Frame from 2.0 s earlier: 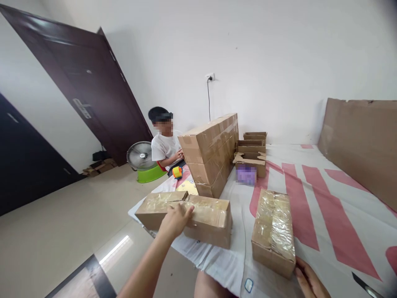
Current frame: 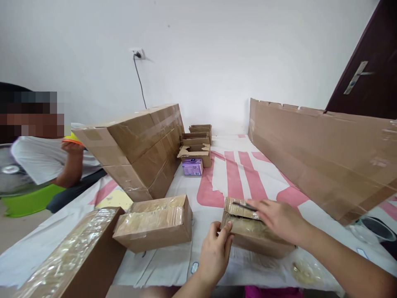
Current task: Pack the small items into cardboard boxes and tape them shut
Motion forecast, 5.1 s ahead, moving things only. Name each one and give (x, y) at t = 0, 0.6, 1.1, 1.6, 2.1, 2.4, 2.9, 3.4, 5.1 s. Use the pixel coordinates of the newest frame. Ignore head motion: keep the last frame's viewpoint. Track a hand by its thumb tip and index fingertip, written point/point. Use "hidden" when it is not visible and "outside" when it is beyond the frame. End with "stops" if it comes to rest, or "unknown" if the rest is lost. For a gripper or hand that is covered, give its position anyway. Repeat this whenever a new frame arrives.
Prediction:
small taped cardboard box: (256, 229) (256, 225) (254, 225) (262, 227) (256, 225) (256, 228) (254, 234) (258, 237) (248, 247)
green utility knife: (249, 208) (271, 203) (287, 200) hidden hidden hidden hidden hidden (303, 241)
red snack packet: hidden hidden hidden hidden hidden hidden (254, 228) (254, 228) (242, 241)
left hand: (227, 234)/(230, 223) (229, 233)/(230, 223) (225, 236)/(222, 216) (234, 257)/(235, 236) (236, 264)/(227, 237) (239, 260)/(228, 229) (228, 249)/(241, 251) (225, 246)/(238, 249) (207, 259)/(227, 243)
right hand: (262, 209)/(249, 200) (300, 220)/(283, 220) (296, 206)/(285, 196) (282, 210)/(276, 214) (266, 230)/(261, 219) (263, 237)/(260, 219) (271, 244)/(274, 246) (264, 210)/(261, 214) (263, 248)/(253, 241)

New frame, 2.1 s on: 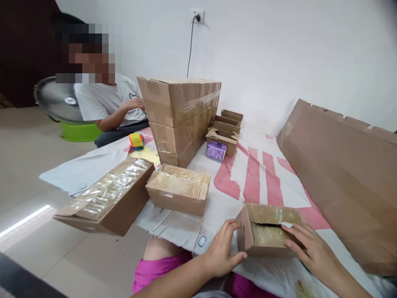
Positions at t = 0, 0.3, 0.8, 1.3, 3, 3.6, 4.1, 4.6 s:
small taped cardboard box: (270, 229) (272, 232) (272, 238) (275, 242) (259, 246) (275, 230) (226, 156) (217, 159)
red snack packet: hidden hidden (286, 235) (286, 235) (258, 239) (298, 205) (322, 206) (267, 227)
left hand: (245, 256)/(242, 228) (251, 254)/(248, 223) (246, 240)/(260, 248) (243, 237)/(257, 246) (222, 240)/(245, 234) (240, 198)/(261, 187) (212, 142)/(211, 141) (202, 151)/(198, 145)
right hand: (286, 239)/(280, 227) (283, 245)/(282, 226) (296, 257)/(296, 260) (292, 221)/(289, 223) (275, 254)/(266, 243) (314, 209)/(305, 207) (350, 222)/(338, 215) (279, 223)/(276, 217)

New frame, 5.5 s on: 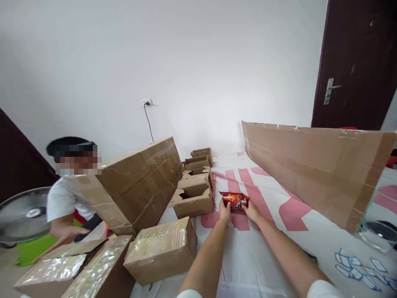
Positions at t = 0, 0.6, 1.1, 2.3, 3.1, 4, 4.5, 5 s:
small taped cardboard box: (163, 250) (163, 250) (163, 250) (163, 250) (181, 249) (237, 251) (233, 253) (237, 249)
green utility knife: (310, 257) (310, 257) (310, 257) (310, 257) (310, 257) (278, 220) (227, 240) hidden
red snack packet: (234, 201) (208, 214) (191, 217) (179, 210) (179, 220) stops
right hand: (243, 203)/(244, 198) (217, 211)/(218, 208) (209, 219)/(205, 213) (194, 210)/(198, 204) (203, 285)/(202, 238) (282, 226)/(276, 217) (241, 243)/(223, 240) unknown

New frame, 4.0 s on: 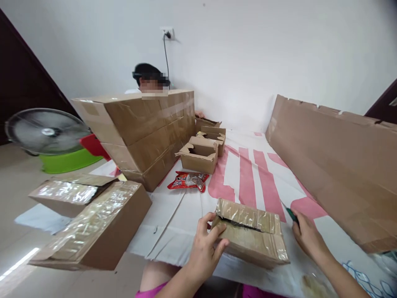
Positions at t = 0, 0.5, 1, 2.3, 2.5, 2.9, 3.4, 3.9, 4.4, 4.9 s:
green utility knife: (292, 215) (243, 222) hidden (303, 245) (303, 245) (303, 245) (303, 245) (303, 245) (303, 245) hidden
left hand: (225, 239)/(226, 228) (225, 238)/(225, 226) (221, 235)/(221, 217) (223, 222)/(232, 207) (223, 215)/(231, 204) (223, 223)/(231, 209) (227, 222)/(233, 212) (226, 223)/(232, 214) (230, 269)/(236, 262) (222, 215)/(227, 211)
right hand: (295, 222)/(289, 211) (255, 228)/(235, 218) unknown

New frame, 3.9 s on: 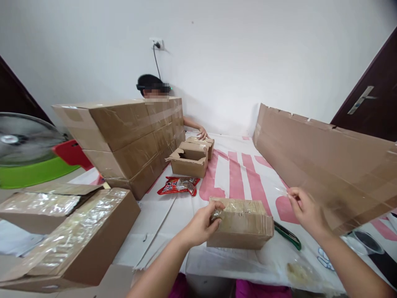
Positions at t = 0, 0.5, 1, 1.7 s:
left hand: (216, 221)/(222, 212) (221, 261)/(226, 255) (212, 214)/(217, 210) (217, 211)/(220, 217)
right hand: (290, 196)/(288, 197) (299, 294)/(288, 277) (240, 212)/(238, 213) (239, 202)/(239, 205)

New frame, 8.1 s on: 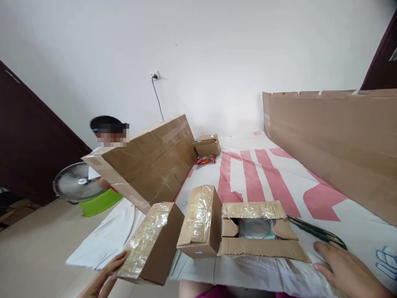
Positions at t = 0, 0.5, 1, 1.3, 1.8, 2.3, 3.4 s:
small taped cardboard box: (257, 230) (256, 228) (252, 229) (256, 227) (255, 224) (252, 220) (211, 169)
pastel pack with round lid: (256, 228) (256, 228) (256, 228) (256, 228) (251, 230) (257, 220) (270, 249)
right hand: (321, 260)/(317, 257) (319, 244)/(313, 241) (258, 248)/(253, 237) (266, 217)/(254, 198) (264, 235)/(247, 220) (261, 226)/(251, 205) (272, 259)/(261, 224)

